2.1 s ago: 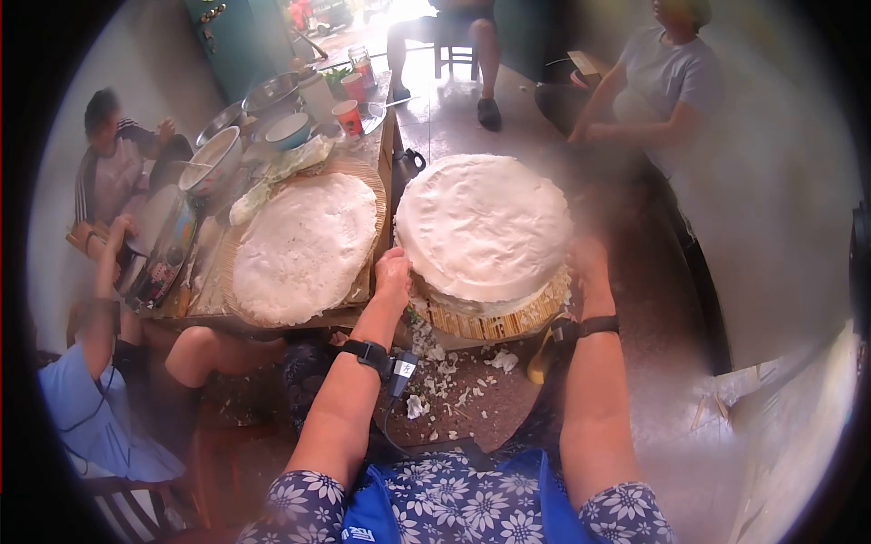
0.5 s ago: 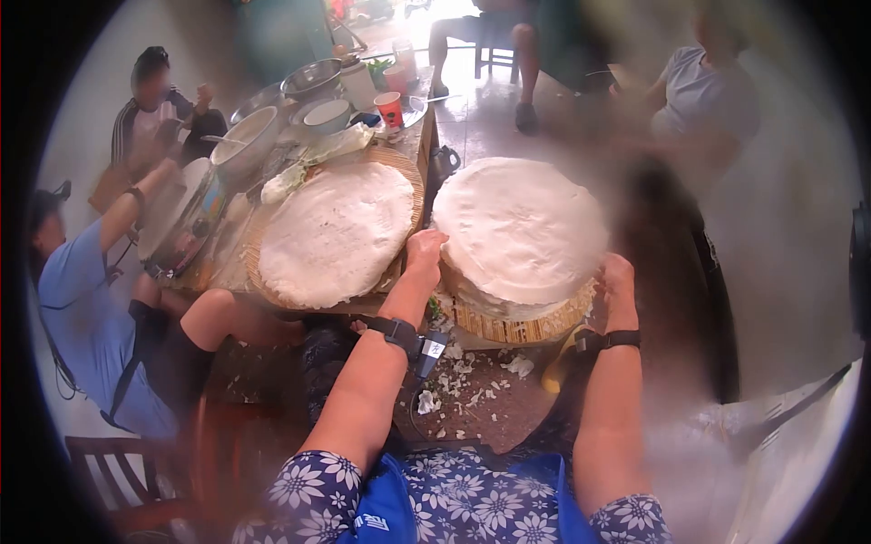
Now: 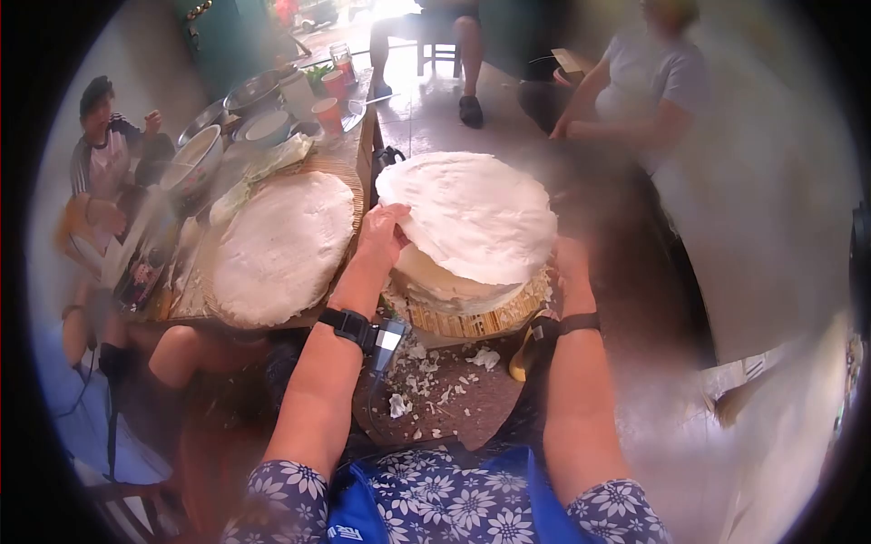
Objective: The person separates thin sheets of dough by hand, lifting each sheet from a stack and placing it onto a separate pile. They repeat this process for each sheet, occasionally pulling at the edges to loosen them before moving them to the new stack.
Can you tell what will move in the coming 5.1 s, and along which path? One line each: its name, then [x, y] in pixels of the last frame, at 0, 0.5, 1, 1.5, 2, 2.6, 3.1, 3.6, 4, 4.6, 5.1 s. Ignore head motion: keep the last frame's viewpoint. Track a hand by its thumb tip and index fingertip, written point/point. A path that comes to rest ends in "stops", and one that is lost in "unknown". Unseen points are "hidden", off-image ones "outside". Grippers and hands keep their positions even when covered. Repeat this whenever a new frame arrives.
thin round dough sheet: [468, 216] [471, 224] [458, 198] [291, 229] [293, 246] [295, 245] [297, 242] [285, 247] stops
left hand: [405, 204]/[403, 198] [411, 231]/[408, 220] [381, 207]/[375, 186] [218, 274]/[215, 261] [219, 294]/[207, 287] [224, 294]/[211, 285] [222, 295]/[209, 284] [295, 268]/[287, 246] [417, 305]/[417, 285] [387, 270]/[385, 255] [399, 246]/[397, 253]
right hand: [553, 235]/[549, 236] [556, 229]/[552, 230] [536, 219]/[537, 206] [337, 212]/[336, 205] [332, 239]/[326, 230] [341, 239]/[338, 229] [476, 212]/[479, 207] [549, 229]/[547, 223] [561, 232]/[556, 230] [553, 237]/[548, 237] [552, 242]/[547, 242]

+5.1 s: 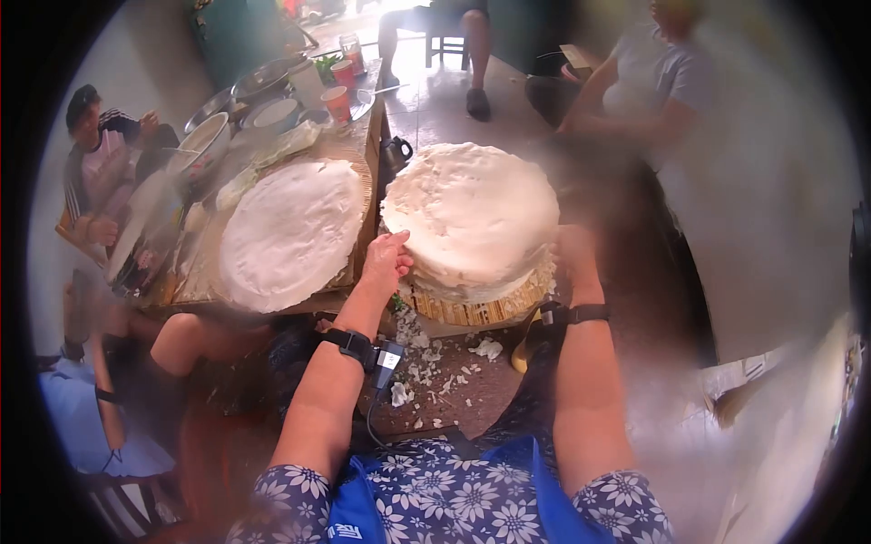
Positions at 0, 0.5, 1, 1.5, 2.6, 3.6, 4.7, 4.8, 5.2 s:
thin round dough sheet: [471, 212] [470, 205] [471, 203] [428, 177] [291, 233] stops
left hand: [406, 233]/[404, 239] [412, 229]/[416, 225] [418, 220]/[410, 202] [361, 222]/[346, 194] [236, 301]/[242, 294] [241, 294]/[240, 294] [243, 296]/[242, 304] [243, 296]/[242, 302] [227, 289]/[219, 284]
right hand: [557, 232]/[553, 233] [561, 217]/[556, 223] [547, 222]/[547, 214] [523, 198]/[522, 181] [359, 184]/[366, 172] [525, 215]/[522, 210] [552, 222]/[548, 220] [551, 230]/[547, 227] [554, 237]/[552, 233]

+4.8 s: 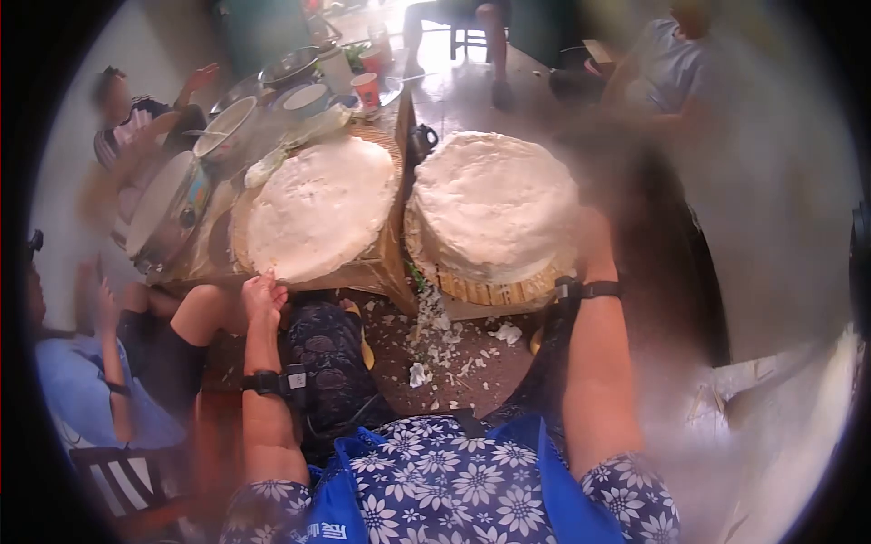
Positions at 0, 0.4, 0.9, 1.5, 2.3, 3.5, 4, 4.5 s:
thin round dough sheet: [497, 200] [497, 200] [496, 199] [495, 197] [501, 201] [316, 189] [321, 203] [316, 205]
left hand: [270, 268]/[268, 274] [255, 259]/[247, 255] [430, 239]/[427, 229] [427, 222]/[427, 215] [452, 220]/[447, 200] [234, 190]/[232, 180] [247, 199]/[243, 178] [235, 224]/[232, 214]
right hand: [574, 214]/[570, 211] [577, 221]/[574, 217] [575, 217]/[573, 215] [576, 211]/[575, 211] [582, 196]/[577, 197] [361, 204]/[358, 192] [343, 225]/[340, 227] [333, 236]/[327, 241]

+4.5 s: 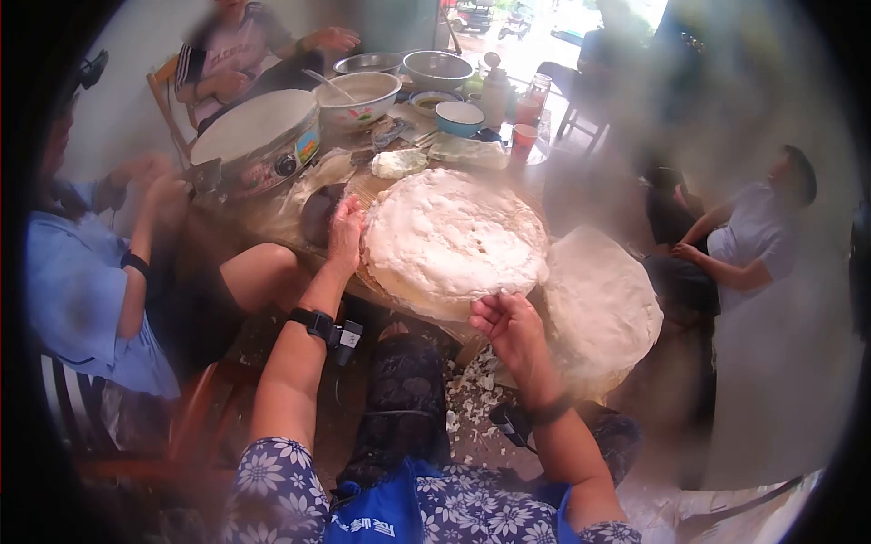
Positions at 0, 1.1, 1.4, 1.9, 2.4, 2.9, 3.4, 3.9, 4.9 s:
left hand: [362, 210]/[358, 196] [374, 235]/[379, 214] [429, 257]/[435, 239] [455, 287]/[461, 275] [566, 349]/[570, 328] [557, 323]/[549, 308] [556, 316]/[557, 305] [574, 308]/[570, 302] [583, 300]/[576, 283]
right hand: [504, 294]/[495, 296] [496, 308]/[490, 311] [495, 309]/[488, 312] [588, 308]/[584, 309] [664, 341]/[661, 338] [657, 343]/[654, 342] [654, 343]/[653, 341] [654, 347]/[652, 345] [661, 337]/[657, 333]

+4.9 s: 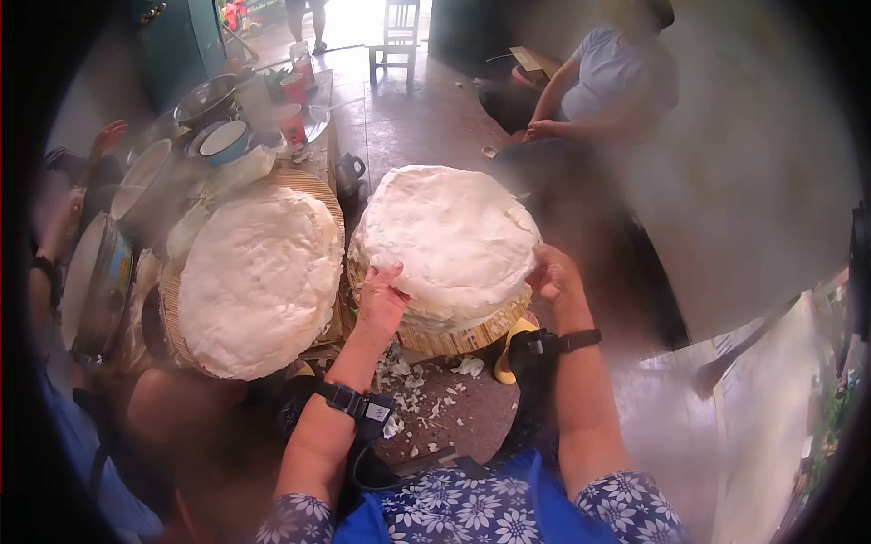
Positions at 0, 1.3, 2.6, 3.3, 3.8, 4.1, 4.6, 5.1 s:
thin round dough sheet: [449, 237] [456, 190] [249, 286] [250, 286] [255, 281] stops
left hand: [400, 267]/[387, 250] [416, 169]/[399, 134] [186, 328]/[180, 319] [182, 338]/[168, 325] [204, 334]/[184, 321] [208, 330]/[196, 319] [219, 320]/[208, 304] [405, 325]/[391, 305]
right hand: [537, 246]/[532, 243] [537, 222]/[532, 216] [313, 265]/[312, 273] [337, 256]/[337, 248] [472, 240]/[469, 238] [521, 236]/[517, 234] [539, 243]/[535, 245] [531, 253]/[528, 254]

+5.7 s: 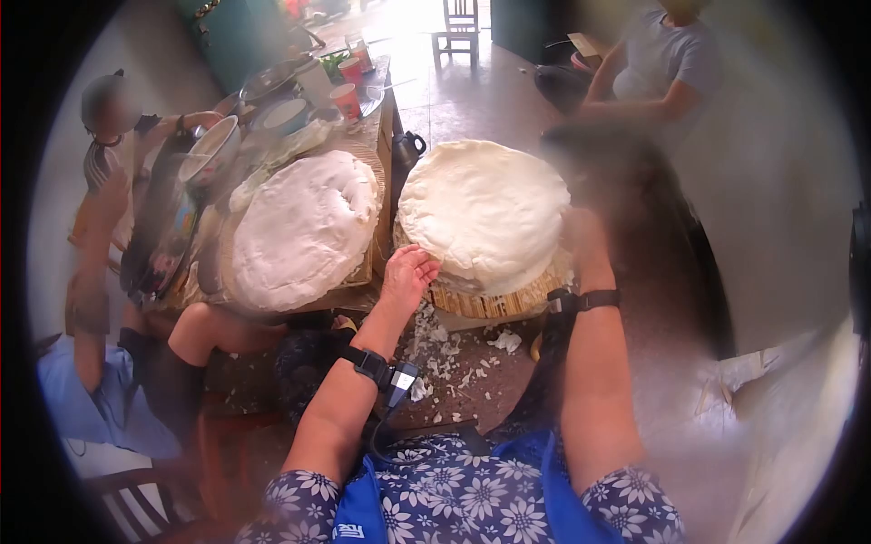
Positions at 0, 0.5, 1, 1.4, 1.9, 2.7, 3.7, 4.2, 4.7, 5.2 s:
smooth round white dough sheet: [144, 224] [144, 224] [144, 224] [144, 224] [144, 224] [300, 222] stops
left hand: [423, 249]/[419, 245] [438, 235]/[435, 228] [415, 282]/[413, 274] [339, 305]/[344, 296] [313, 299]/[327, 296] [277, 282]/[280, 275] [281, 297]/[288, 296] [307, 307]/[315, 306] [406, 303]/[403, 286] [428, 275]/[423, 240]

